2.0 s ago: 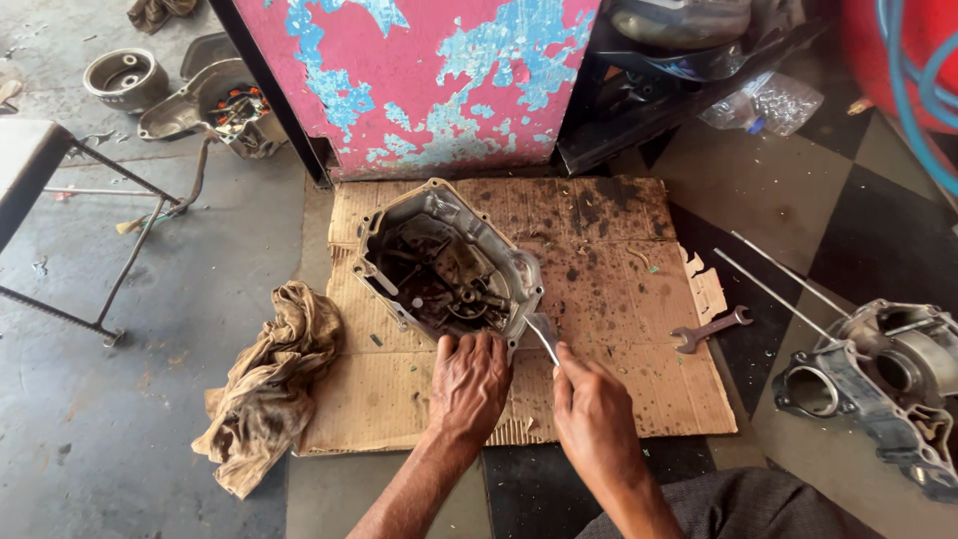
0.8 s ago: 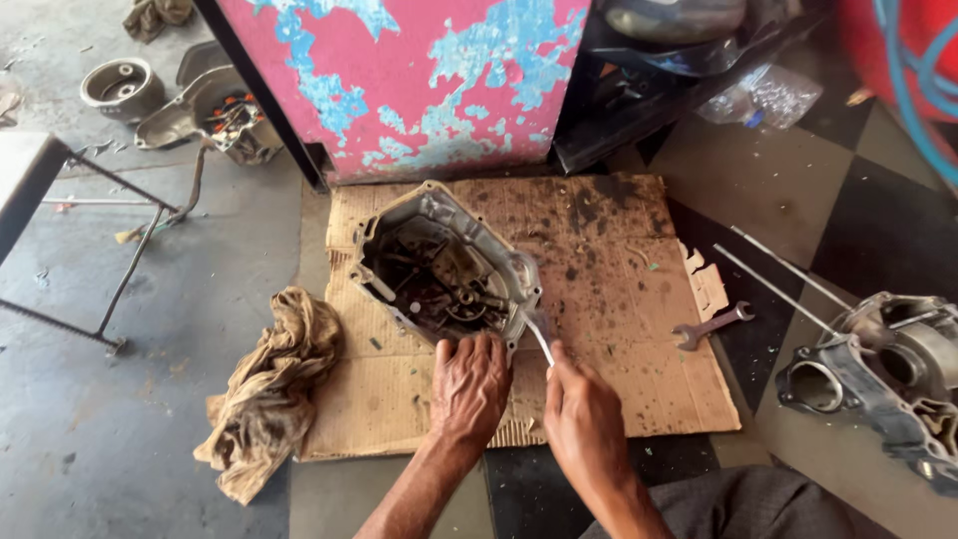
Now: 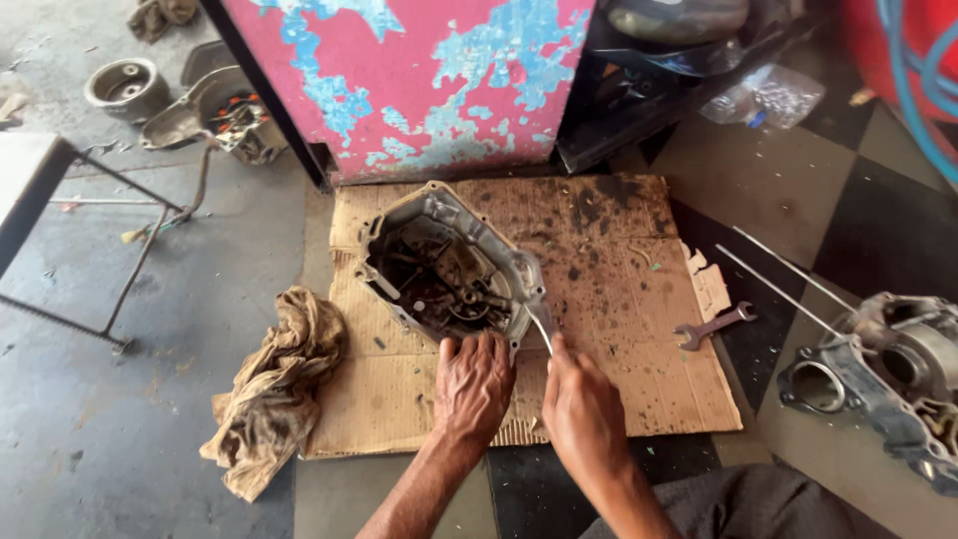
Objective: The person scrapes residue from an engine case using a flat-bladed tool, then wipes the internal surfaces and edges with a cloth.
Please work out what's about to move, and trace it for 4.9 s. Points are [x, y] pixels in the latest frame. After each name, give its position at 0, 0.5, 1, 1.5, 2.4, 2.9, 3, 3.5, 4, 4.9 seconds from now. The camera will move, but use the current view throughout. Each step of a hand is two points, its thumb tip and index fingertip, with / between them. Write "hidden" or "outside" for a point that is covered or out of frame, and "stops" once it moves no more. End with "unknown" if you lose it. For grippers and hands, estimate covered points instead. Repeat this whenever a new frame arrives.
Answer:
flat-bladed metal scraper: [546, 335] [552, 315] [542, 335] [556, 300] [540, 355] [573, 347] [569, 352] [573, 358] [605, 358] [605, 313]
left hand: [505, 360]/[497, 345] [501, 359]/[498, 342] [504, 355]/[498, 340] [504, 361]/[496, 347] [504, 360]/[495, 340] [478, 362]/[503, 322] [489, 380]/[501, 323] [501, 389]/[506, 330] [439, 304]/[375, 314] [445, 296]/[409, 291]
right hand: [556, 368]/[562, 341] [560, 345]/[569, 322] [550, 373]/[555, 343] [562, 328]/[563, 308] [548, 390]/[552, 359] [582, 372]/[582, 349] [580, 377]/[582, 352] [582, 392]/[582, 362] [618, 365]/[612, 354] [567, 320]/[565, 319]

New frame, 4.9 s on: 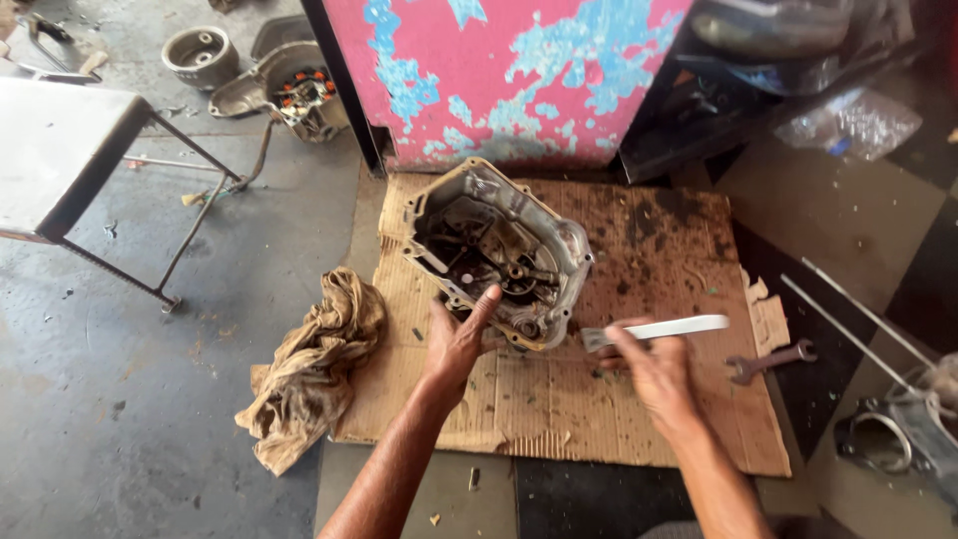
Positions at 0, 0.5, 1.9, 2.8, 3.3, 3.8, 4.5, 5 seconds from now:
flat-bladed metal scraper: [656, 329] [625, 266] [634, 311] [670, 308] [625, 332] [593, 326] [578, 299] [631, 281]
left hand: [493, 292]/[452, 281] [492, 288]/[449, 275] [481, 282]/[450, 272] [451, 270]/[419, 245] [551, 337]/[530, 325] [554, 342]/[524, 333] [540, 342]/[523, 338] [563, 354]/[538, 337]
right hand: [614, 331]/[611, 331] [594, 283]/[597, 289] [604, 322]/[594, 332] [708, 331]/[672, 293] [633, 368]/[635, 331] [594, 347]/[601, 315] [583, 320]/[586, 300] [639, 314]/[647, 282]

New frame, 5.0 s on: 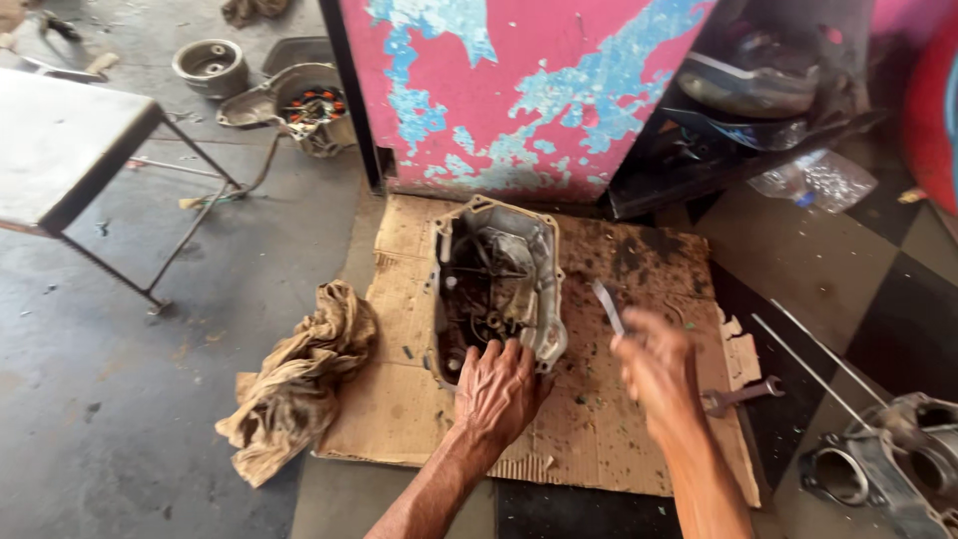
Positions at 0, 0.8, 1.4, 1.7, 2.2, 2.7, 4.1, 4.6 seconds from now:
flat-bladed metal scraper: [612, 313] [576, 363] [572, 356] [572, 358] [571, 351] [571, 348] [574, 346] [560, 325]
left hand: [547, 381]/[524, 363] [524, 372]/[515, 359] stops
right hand: [620, 345]/[627, 315] [586, 396]/[589, 369] [589, 394]/[587, 364] [589, 403]/[587, 371] [591, 388]/[586, 361] [587, 387]/[584, 358] [579, 366]/[586, 341] [567, 351]/[573, 333]

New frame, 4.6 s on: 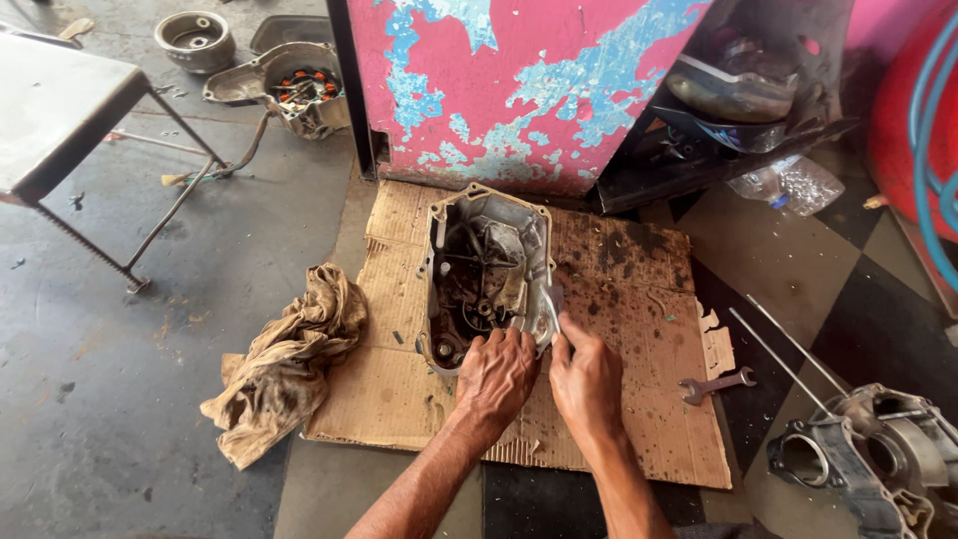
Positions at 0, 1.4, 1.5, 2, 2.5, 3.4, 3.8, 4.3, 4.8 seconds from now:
flat-bladed metal scraper: [554, 313] [585, 350] [584, 349] [587, 358] [577, 346] [570, 337] stops
left hand: [523, 360]/[521, 332] [512, 369]/[492, 352] [502, 367]/[493, 356] [522, 372]/[512, 348] [514, 367]/[506, 355] [523, 370]/[504, 357] [511, 375]/[510, 349] [514, 371]/[509, 348] [517, 368]/[509, 353]
right hand: [561, 339]/[566, 322] [582, 375]/[590, 353] [580, 375]/[587, 352] [588, 386]/[599, 357] [583, 379]/[589, 351] [588, 373]/[589, 349] [584, 354]/[580, 337] [584, 368]/[580, 344] [586, 368]/[584, 342]

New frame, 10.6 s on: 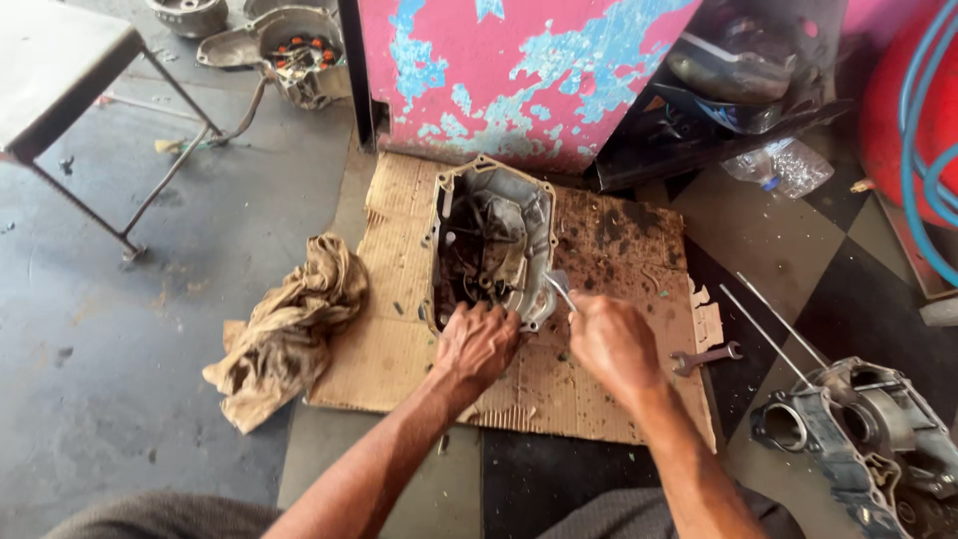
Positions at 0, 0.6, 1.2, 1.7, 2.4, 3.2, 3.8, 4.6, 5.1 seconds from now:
flat-bladed metal scraper: [564, 293] [573, 317] [564, 300] [558, 299] [589, 312] [567, 292] stops
right hand: [587, 315]/[578, 299] [578, 344]/[581, 312] [578, 324]/[573, 305] [573, 323]/[569, 303] [601, 328]/[592, 309] [583, 327]/[580, 303] stops

